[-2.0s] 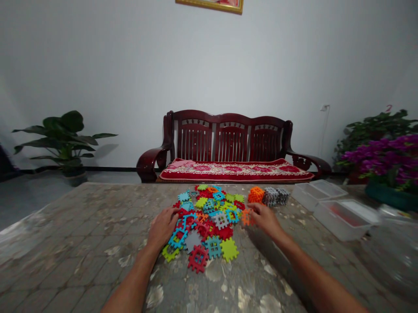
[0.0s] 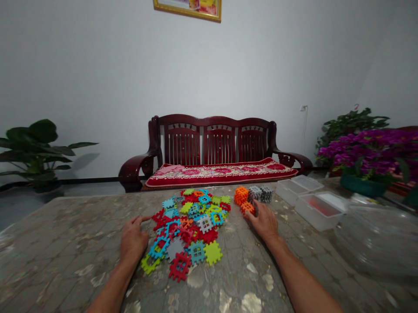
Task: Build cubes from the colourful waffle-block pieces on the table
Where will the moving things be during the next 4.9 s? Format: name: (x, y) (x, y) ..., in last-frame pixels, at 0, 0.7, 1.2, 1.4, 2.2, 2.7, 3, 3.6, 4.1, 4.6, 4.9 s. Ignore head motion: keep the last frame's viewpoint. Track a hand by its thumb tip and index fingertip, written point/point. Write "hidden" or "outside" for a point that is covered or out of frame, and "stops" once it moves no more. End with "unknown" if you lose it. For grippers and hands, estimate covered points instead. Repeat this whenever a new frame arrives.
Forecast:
left hand: (140, 234)/(148, 219) (142, 229)/(144, 217) (144, 225)/(140, 216) (146, 225)/(140, 216) (141, 228)/(145, 224) (140, 229)/(147, 226) (142, 231)/(148, 227) stops

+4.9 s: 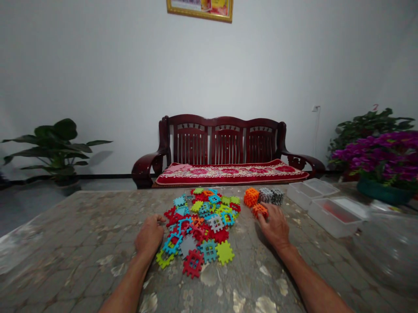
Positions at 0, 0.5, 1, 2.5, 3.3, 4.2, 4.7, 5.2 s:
orange waffle piece: (208, 193) (208, 193) (205, 195) (256, 192) hidden hidden hidden hidden
orange waffle piece: (197, 222) (197, 222) (197, 222) (197, 222) (198, 219) (228, 211) (230, 215) (233, 214)
blue frame waffle piece: (228, 218) (228, 218) (228, 218) (228, 218) hidden (237, 230) stops
right hand: (261, 213)/(260, 204) (212, 195)/(212, 190) (207, 198)/(208, 200) (255, 191)/(256, 181) (199, 223)/(197, 221) (227, 206)/(226, 204) (231, 210)/(229, 209) (229, 220)/(230, 219)

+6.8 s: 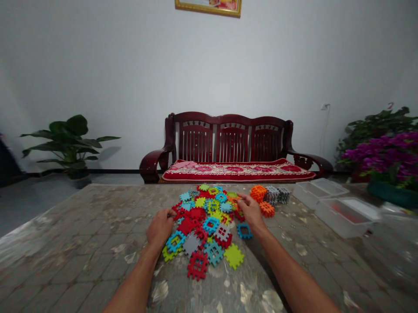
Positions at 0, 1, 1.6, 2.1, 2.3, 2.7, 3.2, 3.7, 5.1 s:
orange waffle piece: (235, 204) (266, 206) (267, 208) (267, 208) (267, 208) (267, 208) (267, 208) (267, 208) hidden
orange waffle piece: hidden (226, 219) hidden hidden hidden hidden (231, 212) (232, 215) (263, 208)
right hand: (235, 200)/(235, 195) (271, 202)/(269, 200) (233, 220)/(229, 219) (227, 220)/(218, 215) (226, 226)/(223, 217) (229, 221)/(225, 215) (238, 212)/(236, 205) (238, 221)/(236, 214) (261, 206)/(255, 201)

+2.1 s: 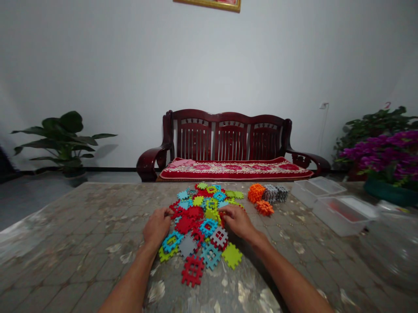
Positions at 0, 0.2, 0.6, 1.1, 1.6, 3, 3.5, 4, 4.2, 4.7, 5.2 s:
orange waffle piece: hidden hidden hidden (229, 211) (229, 214) (261, 207) (266, 206) stops
grey window waffle piece: (219, 237) (219, 237) (219, 237) (219, 237) (219, 237) (219, 237) (222, 245) (231, 232) (242, 224) (248, 215) (248, 216)
red window waffle piece: (193, 270) (193, 270) (193, 270) (193, 270) (193, 270) (193, 270) (193, 270) (202, 269) hidden hidden hidden
teal window waffle piece: (210, 256) (210, 256) (210, 256) (210, 256) (210, 256) (210, 256) (210, 256) (217, 257) (223, 251) hidden hidden
lime green solid waffle piece: (232, 256) (232, 256) (232, 256) (232, 256) (232, 256) (232, 256) (231, 260) (231, 255) (236, 251) (239, 250) (235, 228)
left hand: (165, 219)/(172, 215) (166, 218)/(172, 215) (166, 218)/(173, 215) (166, 218)/(172, 215) (165, 219)/(172, 215) (165, 217)/(172, 215) (180, 210)/(178, 207) (201, 268)/(198, 232) (206, 246)/(205, 222) (230, 255)/(232, 235) (228, 232)/(227, 221)
right hand: (225, 219)/(216, 213) (224, 224)/(221, 216) (227, 219)/(223, 213) (236, 211)/(234, 203) (236, 220)/(234, 213) (259, 204)/(253, 199) (219, 251)/(219, 212) (223, 233)/(222, 214) (229, 224)/(230, 208) (238, 215)/(242, 203) (243, 213)/(237, 209)

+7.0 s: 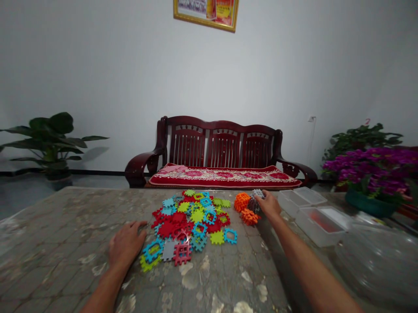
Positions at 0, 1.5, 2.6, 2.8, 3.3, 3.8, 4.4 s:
grey solid waffle piece: (169, 250) (168, 249) (214, 232) (214, 231) (213, 230) (255, 194) (255, 196)
right hand: (255, 195)/(261, 191) (170, 257)/(171, 242) (216, 239)/(218, 221) (217, 239)/(217, 223) (217, 241)/(215, 222) (253, 198)/(258, 193) (254, 197)/(255, 194)

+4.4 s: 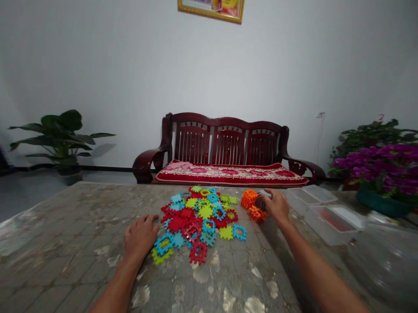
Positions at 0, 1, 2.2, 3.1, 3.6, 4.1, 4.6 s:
grey solid waffle piece: hidden hidden (208, 214) (225, 211) (225, 210) (231, 201) (265, 189)
right hand: (262, 194)/(263, 191) (223, 218)/(215, 207) (213, 211)/(214, 216) (226, 216)/(228, 208) (226, 215)/(230, 206) (233, 206)/(236, 195) (265, 193)/(271, 187)

